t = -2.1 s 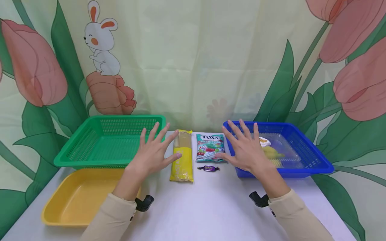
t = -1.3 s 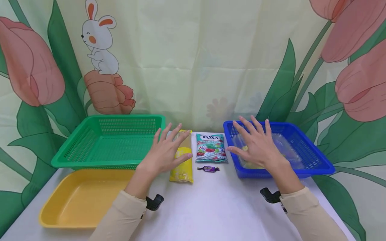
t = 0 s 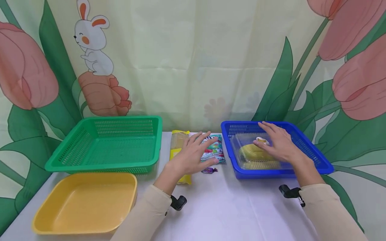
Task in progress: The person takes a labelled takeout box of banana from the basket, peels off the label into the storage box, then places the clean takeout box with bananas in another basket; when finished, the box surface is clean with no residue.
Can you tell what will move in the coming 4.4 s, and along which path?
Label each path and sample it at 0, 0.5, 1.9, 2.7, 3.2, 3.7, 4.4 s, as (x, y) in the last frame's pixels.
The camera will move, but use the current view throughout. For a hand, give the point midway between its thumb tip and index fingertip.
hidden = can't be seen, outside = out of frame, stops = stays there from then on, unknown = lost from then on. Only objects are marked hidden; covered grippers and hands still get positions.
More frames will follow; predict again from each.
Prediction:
clear plastic takeout box of bananas: (265, 151) (265, 151) (268, 150) (266, 149) (269, 148) (272, 145) (273, 137)
white label with banana picture: (261, 141) (261, 141) (263, 141) (260, 140) (262, 140) (267, 135) (268, 126)
left hand: (220, 150) (232, 152) (242, 165) (241, 166) (241, 165) (237, 165) (222, 158)
right hand: (259, 133) (266, 131) (282, 138) (284, 136) (289, 135) (298, 130) (302, 120)

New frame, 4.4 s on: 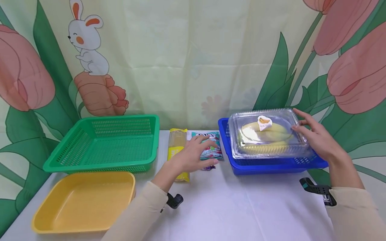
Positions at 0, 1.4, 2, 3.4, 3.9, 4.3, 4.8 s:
clear plastic takeout box of bananas: (268, 134) (218, 147) (203, 155) (192, 189) (191, 197) stops
white label with banana picture: (264, 123) (217, 134) (204, 139) (192, 173) (191, 181) stops
left hand: (219, 155) (182, 154) (170, 159) (159, 186) (161, 192) (160, 194) (162, 195)
right hand: (298, 116) (248, 127) (235, 135) (228, 184) (226, 191) (225, 193) (224, 193)

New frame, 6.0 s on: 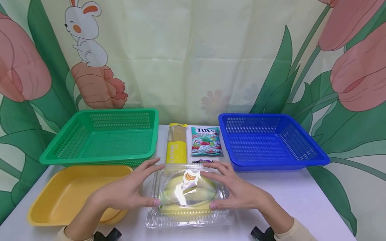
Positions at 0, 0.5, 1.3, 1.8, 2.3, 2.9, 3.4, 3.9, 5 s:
white label with banana picture: (190, 179) (190, 179) (191, 179) (191, 180) (192, 179) (193, 179) (193, 178) (192, 178) (162, 153)
left hand: (165, 184) (182, 183) (194, 188) (194, 188) (192, 189) (192, 186) (192, 185) (191, 184) (156, 162)

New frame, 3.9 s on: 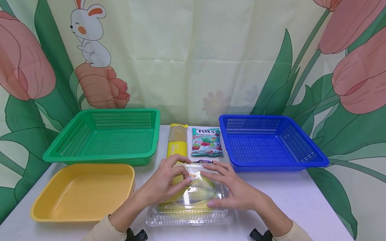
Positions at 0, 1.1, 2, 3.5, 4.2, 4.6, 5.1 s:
white label with banana picture: (192, 177) (163, 152) (120, 156) (94, 187) (94, 191) (92, 193) (91, 194)
left hand: (191, 183) (157, 161) (117, 166) (91, 194) (91, 199) stops

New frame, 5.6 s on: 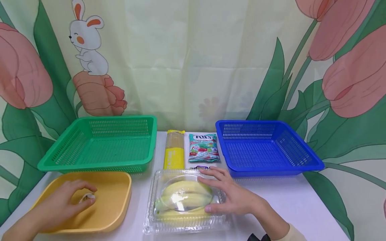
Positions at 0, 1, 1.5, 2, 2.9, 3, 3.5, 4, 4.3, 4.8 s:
clear plastic takeout box of bananas: (186, 199) (186, 199) (186, 199) (188, 200) (188, 200) (188, 199) (189, 199) (187, 200) (186, 198) (179, 183)
left hand: (96, 198) (128, 187) (147, 187) (158, 195) (161, 206) (161, 206) (165, 202) (164, 203) (161, 204) (152, 193)
right hand: (204, 195) (204, 193) (205, 192) (207, 191) (213, 193) (215, 194) (221, 205) (218, 203) (218, 202) (212, 189)

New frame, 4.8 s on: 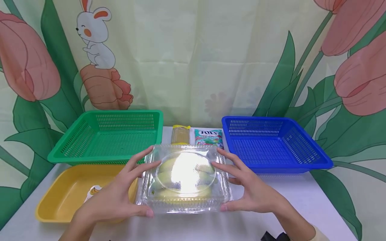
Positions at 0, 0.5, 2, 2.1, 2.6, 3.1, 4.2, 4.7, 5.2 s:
clear plastic takeout box of bananas: (185, 178) (168, 155) (120, 120) (118, 120) (120, 128) (122, 133) (125, 140) stops
left hand: (159, 188) (142, 165) (97, 120) (95, 120) (100, 126) (104, 131) (107, 143) stops
right hand: (218, 185) (200, 163) (147, 124) (145, 123) (145, 127) (146, 133) (145, 140) stops

